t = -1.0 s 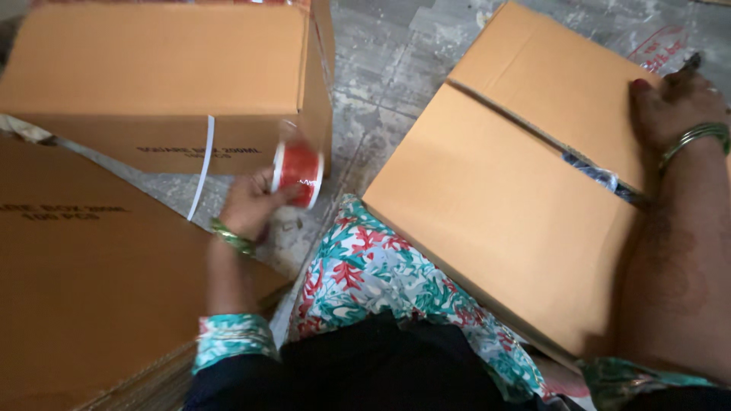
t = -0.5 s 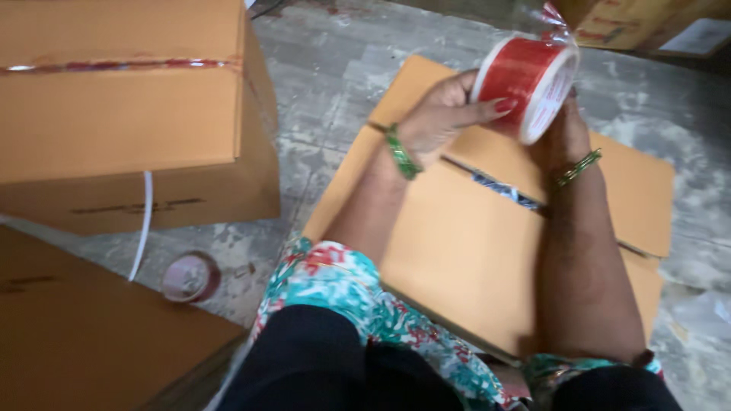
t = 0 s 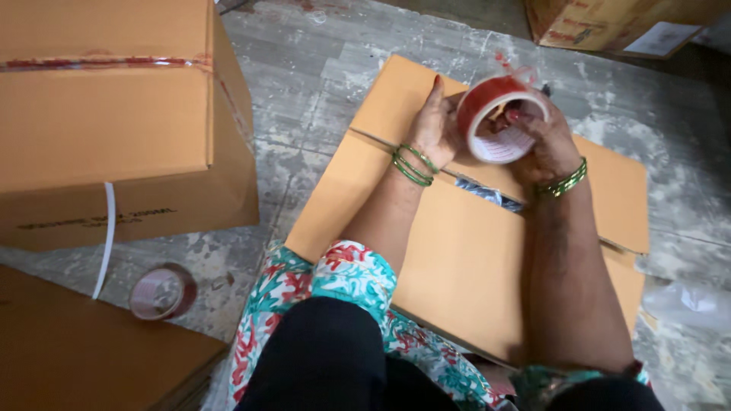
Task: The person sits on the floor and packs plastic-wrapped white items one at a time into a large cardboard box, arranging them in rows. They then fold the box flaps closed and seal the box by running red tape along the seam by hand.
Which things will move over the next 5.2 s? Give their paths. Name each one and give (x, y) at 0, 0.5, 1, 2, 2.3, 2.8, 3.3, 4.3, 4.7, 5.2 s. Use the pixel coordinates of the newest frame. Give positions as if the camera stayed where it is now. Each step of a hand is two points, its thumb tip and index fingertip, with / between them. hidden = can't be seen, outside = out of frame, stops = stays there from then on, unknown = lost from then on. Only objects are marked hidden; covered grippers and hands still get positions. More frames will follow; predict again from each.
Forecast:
red tape roll: (500, 120) (529, 169) (507, 162) (498, 175) (492, 170) (493, 162) (458, 158) (438, 153) stops
left hand: (439, 71)/(486, 86) (498, 90)/(490, 139) (495, 106)/(466, 146) (522, 101)/(488, 132) (485, 106)/(463, 114) (301, 76)/(295, 79) (292, 117)/(283, 115) (301, 137)/(298, 136) (356, 180)/(351, 178) (370, 180)/(366, 176)
right hand: (510, 115)/(508, 86) (530, 182)/(557, 136) (516, 174)/(529, 133) (506, 189)/(524, 147) (496, 188)/(515, 139) (501, 177)/(510, 138) (462, 185)/(480, 139) (448, 183)/(460, 124) (434, 186)/(454, 122) (440, 183)/(453, 125)

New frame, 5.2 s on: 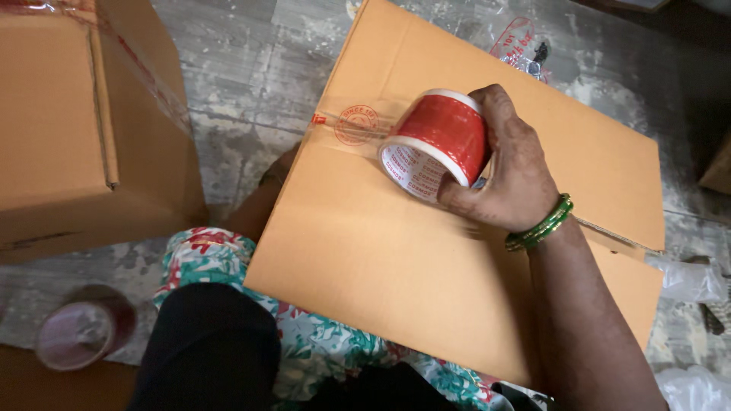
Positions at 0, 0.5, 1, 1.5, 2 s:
red tape roll: (435, 146) (429, 144) (444, 142) (655, 275) (612, 276)
left hand: (342, 156)/(336, 149) (240, 6)/outside (377, 66)/(380, 39) (362, 81)/(360, 50) (576, 237)/(575, 164)
right hand: (439, 184)/(459, 111) (432, 178)/(458, 108) (456, 174)/(479, 118) (661, 295)/(658, 247) (619, 289)/(616, 257)

